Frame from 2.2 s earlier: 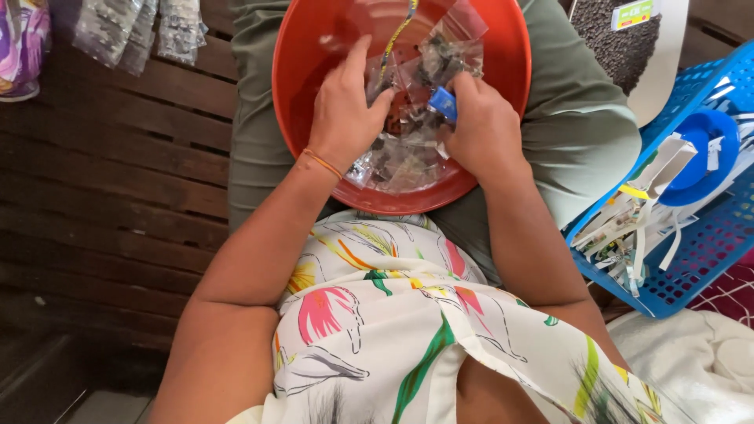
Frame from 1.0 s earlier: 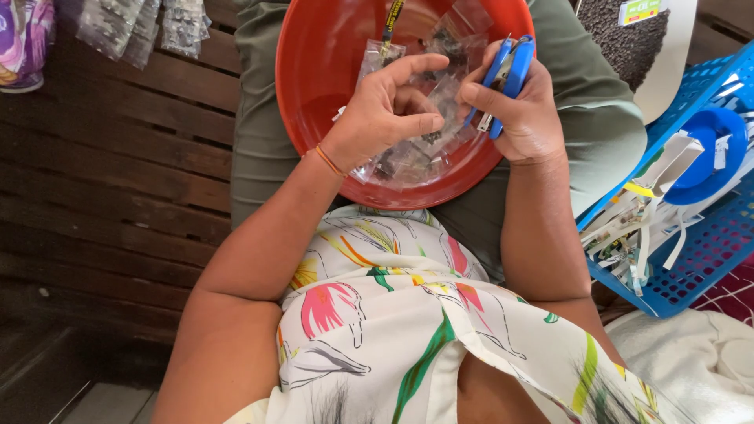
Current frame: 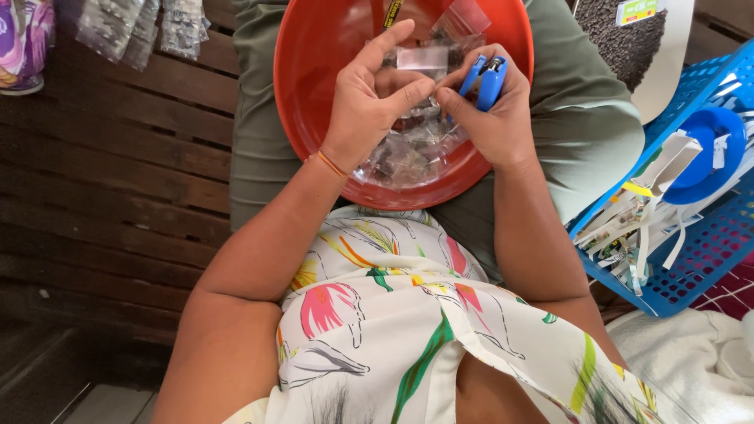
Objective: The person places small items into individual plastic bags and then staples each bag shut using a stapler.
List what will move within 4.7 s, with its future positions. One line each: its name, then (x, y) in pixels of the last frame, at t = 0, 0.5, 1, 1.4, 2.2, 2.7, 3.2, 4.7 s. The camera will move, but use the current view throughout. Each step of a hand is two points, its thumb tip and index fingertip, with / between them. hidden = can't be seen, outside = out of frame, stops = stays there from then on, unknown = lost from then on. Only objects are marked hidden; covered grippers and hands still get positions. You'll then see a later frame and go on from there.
blue stapler: (485, 82) (487, 82) (502, 80) (501, 81) (502, 93) (500, 92) (506, 86) (518, 82)
small clear bag of dark bits: (421, 80) (418, 85) (432, 83) (436, 88) (433, 92) (434, 104) (434, 105) (442, 107)
left hand: (430, 85)/(410, 22) (426, 83)/(403, 21) (434, 98)/(415, 24) (438, 93)/(436, 40) (440, 99)/(442, 81) (436, 98)/(434, 90) (436, 91)/(438, 91) (408, 79)/(408, 64)
right hand: (438, 91)/(463, 77) (436, 90)/(464, 77) (445, 83)/(477, 72) (445, 83)/(478, 73) (446, 94)/(480, 82) (448, 89)/(484, 77) (452, 85)/(482, 77) (460, 82)/(497, 73)

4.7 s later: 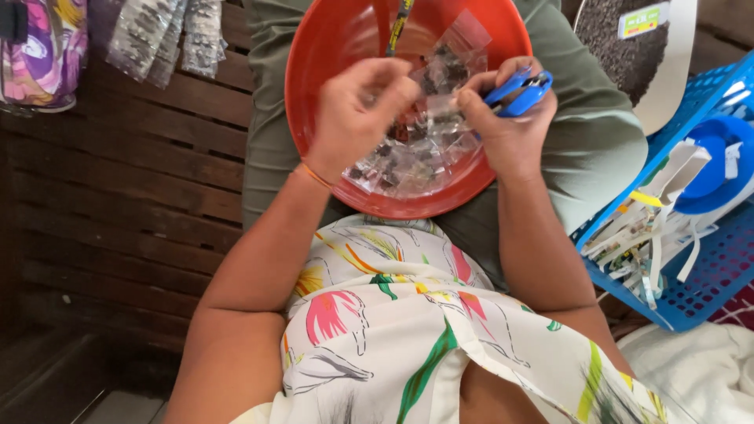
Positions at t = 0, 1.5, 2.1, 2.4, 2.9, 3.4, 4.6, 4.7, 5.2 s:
blue stapler: (518, 93) (509, 60) (484, 66) (487, 65) (485, 69) (487, 72) (492, 56) (491, 52) (468, 63)
yellow label strip with attached bags: (392, 49) (393, 72) (414, 67) (416, 63) (414, 61) (420, 67) (431, 82) (429, 82) (435, 90)
small clear bag of dark bits: (445, 118) (431, 64) (410, 89) (411, 87) (411, 91) (414, 101) (423, 113) (421, 113) (427, 121)
left hand: (411, 91)/(412, 78) (385, 84)/(386, 69) (401, 87)/(419, 77) (395, 79)/(412, 73) (396, 64)/(417, 72) (419, 85)/(420, 84) (424, 102)/(425, 104) (423, 101)/(423, 108) (432, 109)/(433, 115)
right hand: (462, 94)/(497, 85) (461, 59)/(486, 52) (432, 75)/(463, 60) (434, 74)/(463, 63) (435, 73)/(464, 65) (436, 77)/(462, 66) (496, 41)/(486, 25) (495, 37)/(483, 26) (460, 52)/(466, 58)

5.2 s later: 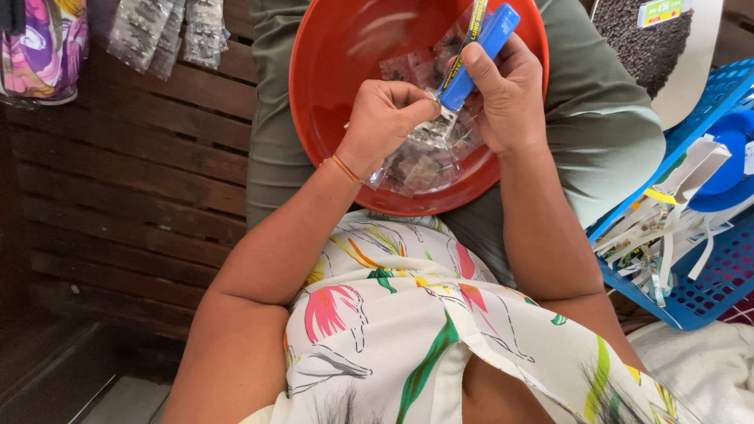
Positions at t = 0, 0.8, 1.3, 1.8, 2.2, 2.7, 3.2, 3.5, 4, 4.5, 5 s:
blue stapler: (477, 59) (476, 59) (545, 51) (480, 56) (513, 72) (509, 69) (504, 73) (504, 75) (494, 80) (512, 67) (506, 64)
yellow label strip with attached bags: (443, 92) (440, 97) (388, 54) (360, 32) (380, 26) (380, 26) (380, 26) (380, 26) (380, 26) (377, 36) (433, 54)
small clear bag of dark bits: (434, 120) (435, 122) (380, 68) (376, 58) (373, 49) (373, 49) (373, 49) (373, 49) (373, 49) (381, 55) hidden
small clear bag of dark bits: hidden hidden hidden hidden (454, 95) (440, 62) (441, 72) (438, 100) (431, 102) (444, 82) (431, 83)
left hand: (439, 106)/(440, 113) (460, 110)/(428, 134) (398, 77)/(391, 33) (407, 92)/(399, 34) (448, 91)/(443, 96) (436, 74)/(450, 71) (443, 80)/(440, 57) (439, 81)/(439, 76) (420, 80)/(423, 71) (386, 65)/(351, 8) (412, 69)/(407, 66)
right hand: (469, 48)/(475, 54) (454, 59)/(470, 61) (524, 28)/(538, 22) (436, 77)/(461, 60) (472, 59)/(496, 54) (459, 75)/(485, 56) (446, 95)/(477, 76) (445, 95)/(479, 74) (443, 92)/(473, 77) (462, 72)/(487, 65) (454, 71)/(479, 60)

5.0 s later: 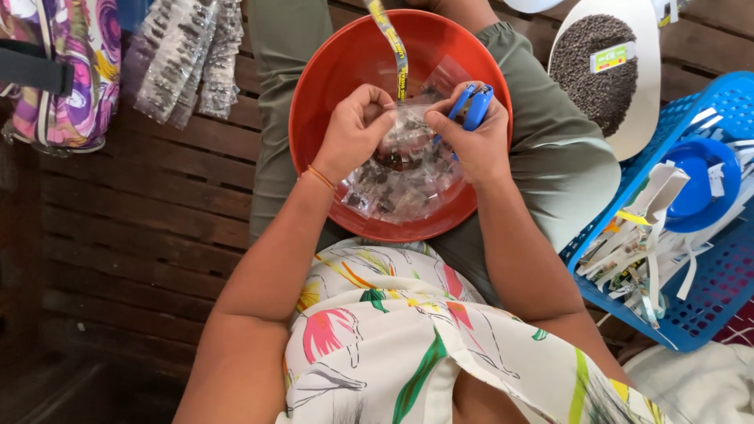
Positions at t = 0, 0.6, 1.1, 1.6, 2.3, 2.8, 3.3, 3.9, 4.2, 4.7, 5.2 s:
yellow label strip with attached bags: (402, 101) (415, 107) (418, 105) (415, 109) (416, 103) (408, 117) (415, 122) (422, 125) (424, 124) (425, 126) (422, 131)
small clear bag of dark bits: (410, 125) (417, 133) (421, 126) (415, 130) (414, 126) (411, 141) (415, 144) (418, 150) stops
left hand: (395, 114)/(389, 112) (406, 132)/(422, 114) (409, 137)/(426, 118) (404, 131)/(421, 114) (397, 120)/(411, 104) (410, 119)/(415, 109) (416, 126)/(421, 117) (420, 133)/(424, 127) (420, 134)/(423, 130) (420, 136)/(423, 131) (417, 139)/(419, 138)
right hand: (428, 114)/(449, 105) (432, 116)/(453, 109) (436, 114)/(458, 103) (429, 120)/(454, 107) (429, 120)/(457, 105) (423, 124)/(450, 109) (427, 120)/(448, 110) (422, 127)/(448, 114) (427, 123)/(451, 113) (448, 102)/(463, 95) (461, 92)/(460, 79)

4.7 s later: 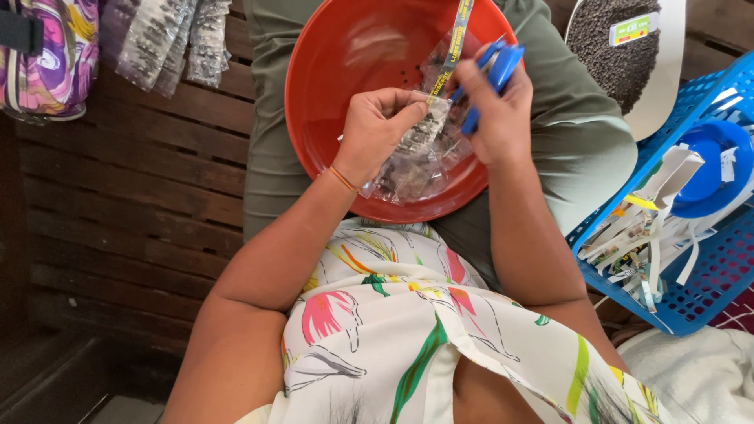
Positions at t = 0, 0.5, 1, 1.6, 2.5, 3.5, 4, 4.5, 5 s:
blue stapler: (492, 80) (483, 64) (467, 70) (461, 71) (513, 61) (471, 72) (474, 73) (483, 79) (477, 90)
yellow label strip with attached bags: (435, 94) (430, 100) (431, 101) (425, 102) (370, 68) (380, 62) stops
small clear bag of dark bits: (425, 118) (423, 123) (424, 125) (423, 128) (375, 86) hidden hidden hidden hidden
small clear bag of dark bits: hidden hidden hidden hidden hidden (430, 85) (416, 82) (422, 76) (426, 101)
left hand: (427, 106)/(430, 100) (424, 109)/(426, 108) (429, 110)/(430, 115) (452, 111)/(405, 133) (374, 91)/(363, 43) (406, 95)/(399, 83) (388, 76)/(383, 81) (402, 74)/(404, 86) (431, 98)/(434, 98)
right hand: (460, 68)/(476, 61) (475, 57)/(473, 43) (456, 61)/(463, 70) (446, 67)/(455, 67) (483, 66)/(502, 59) (450, 97)/(477, 74) (442, 86)/(458, 75) (439, 82)/(467, 68) (443, 106)/(459, 79)

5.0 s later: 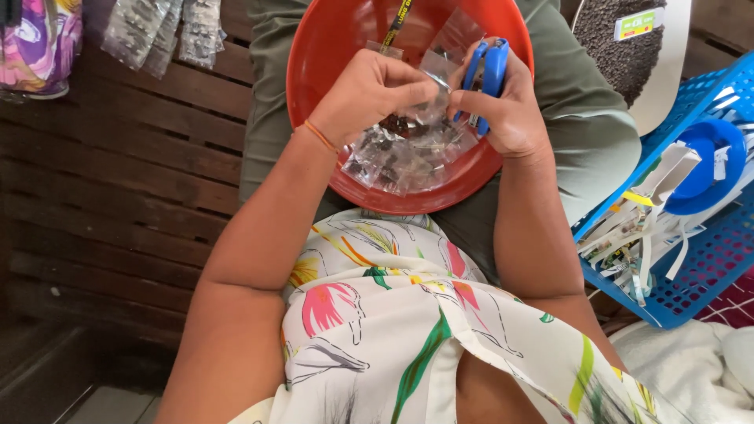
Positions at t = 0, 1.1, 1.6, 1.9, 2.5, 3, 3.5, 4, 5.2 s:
blue stapler: (484, 80) (504, 69) (497, 72) (496, 71) (490, 71) (485, 75) (478, 79) (490, 80) (504, 81)
small clear bag of dark bits: (431, 90) (438, 74) (436, 79) (434, 80) (431, 91) (428, 96) (420, 91) (433, 72) (442, 76)
left hand: (437, 86)/(439, 87) (445, 79)/(445, 71) (441, 82)/(443, 75) (437, 83)/(439, 76) (434, 83)/(436, 77) (435, 81)/(435, 74) (430, 78)/(432, 70) (430, 72)/(436, 73) (439, 83)/(435, 47)
right hand: (449, 95)/(465, 67) (455, 73)/(486, 52) (446, 77)/(479, 59) (443, 77)/(477, 60) (437, 80)/(470, 60) (431, 86)/(463, 68) (428, 103)/(457, 79) (441, 93)/(471, 76) (452, 79)/(485, 70)

